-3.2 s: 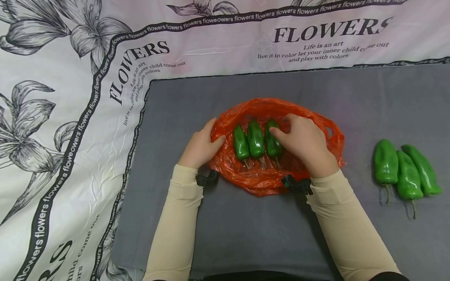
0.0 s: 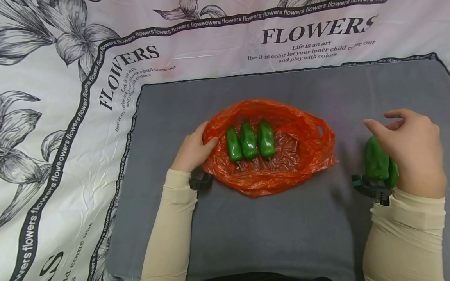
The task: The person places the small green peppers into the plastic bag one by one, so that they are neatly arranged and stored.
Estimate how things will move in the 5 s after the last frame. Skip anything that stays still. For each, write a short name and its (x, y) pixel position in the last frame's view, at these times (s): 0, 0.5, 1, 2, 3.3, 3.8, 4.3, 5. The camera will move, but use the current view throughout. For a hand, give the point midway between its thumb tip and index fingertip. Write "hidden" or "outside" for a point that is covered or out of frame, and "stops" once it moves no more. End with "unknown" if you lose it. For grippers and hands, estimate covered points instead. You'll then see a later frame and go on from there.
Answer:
green pepper: (376, 158) (376, 158) (376, 158) (368, 157) (360, 153) (357, 149) (351, 139) (324, 132)
right hand: (382, 118) (392, 121) (385, 139) (370, 149) (366, 142) (362, 137) (355, 126) (326, 119)

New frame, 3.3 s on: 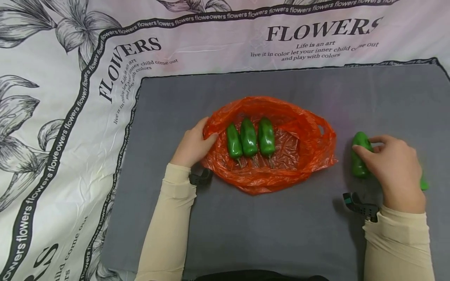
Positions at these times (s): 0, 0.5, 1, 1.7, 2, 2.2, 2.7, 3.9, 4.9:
green pepper: (361, 155) (359, 150) (354, 140) (328, 131) (317, 130) (308, 130) (288, 135) (261, 135) (258, 135)
right hand: (367, 144) (364, 138) (357, 128) (329, 119) (317, 117) (307, 117) (288, 123) (262, 123) (259, 124)

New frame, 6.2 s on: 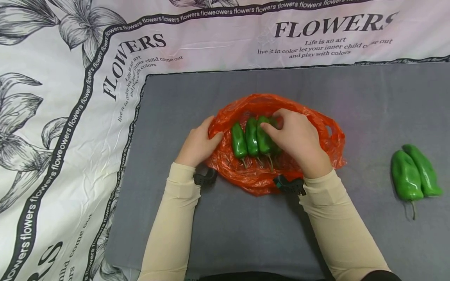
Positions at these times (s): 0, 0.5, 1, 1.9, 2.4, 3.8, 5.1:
right hand: (270, 122) (273, 122) (281, 121) (293, 116) (305, 118) (344, 126) (384, 151)

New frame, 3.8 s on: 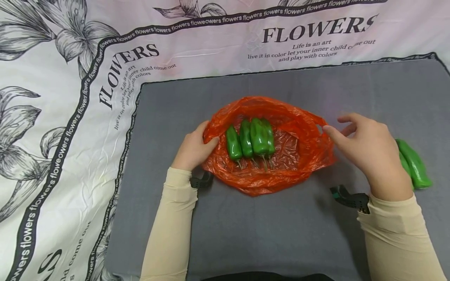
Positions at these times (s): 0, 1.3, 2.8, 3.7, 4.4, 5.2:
green pepper: hidden hidden (395, 169) (378, 166) (373, 163) (358, 148)
right hand: (331, 124) (371, 147) (397, 163) (380, 162) (377, 158) (358, 142)

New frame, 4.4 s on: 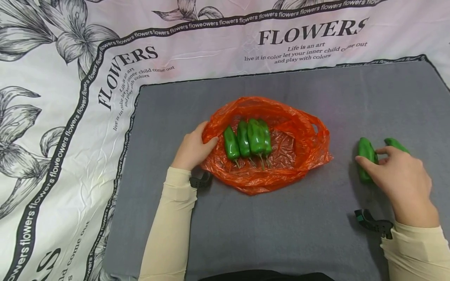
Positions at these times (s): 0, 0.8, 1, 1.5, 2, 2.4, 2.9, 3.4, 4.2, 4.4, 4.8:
green pepper: (367, 160) (352, 145) (345, 141) (333, 136) (319, 134) (306, 134) (292, 136) (276, 139) (256, 136) (248, 135) (242, 134)
right hand: (371, 155) (352, 140) (346, 136) (333, 130) (318, 128) (305, 127) (291, 129) (276, 133) (256, 132) (250, 131) (244, 131)

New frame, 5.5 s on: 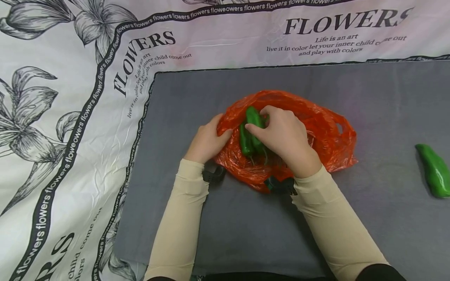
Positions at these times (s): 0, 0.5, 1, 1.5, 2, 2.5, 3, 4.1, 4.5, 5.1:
right hand: (256, 121) (253, 125) (252, 128) (251, 129) (252, 129) (256, 123) (266, 118) (283, 115) (288, 114) (300, 116)

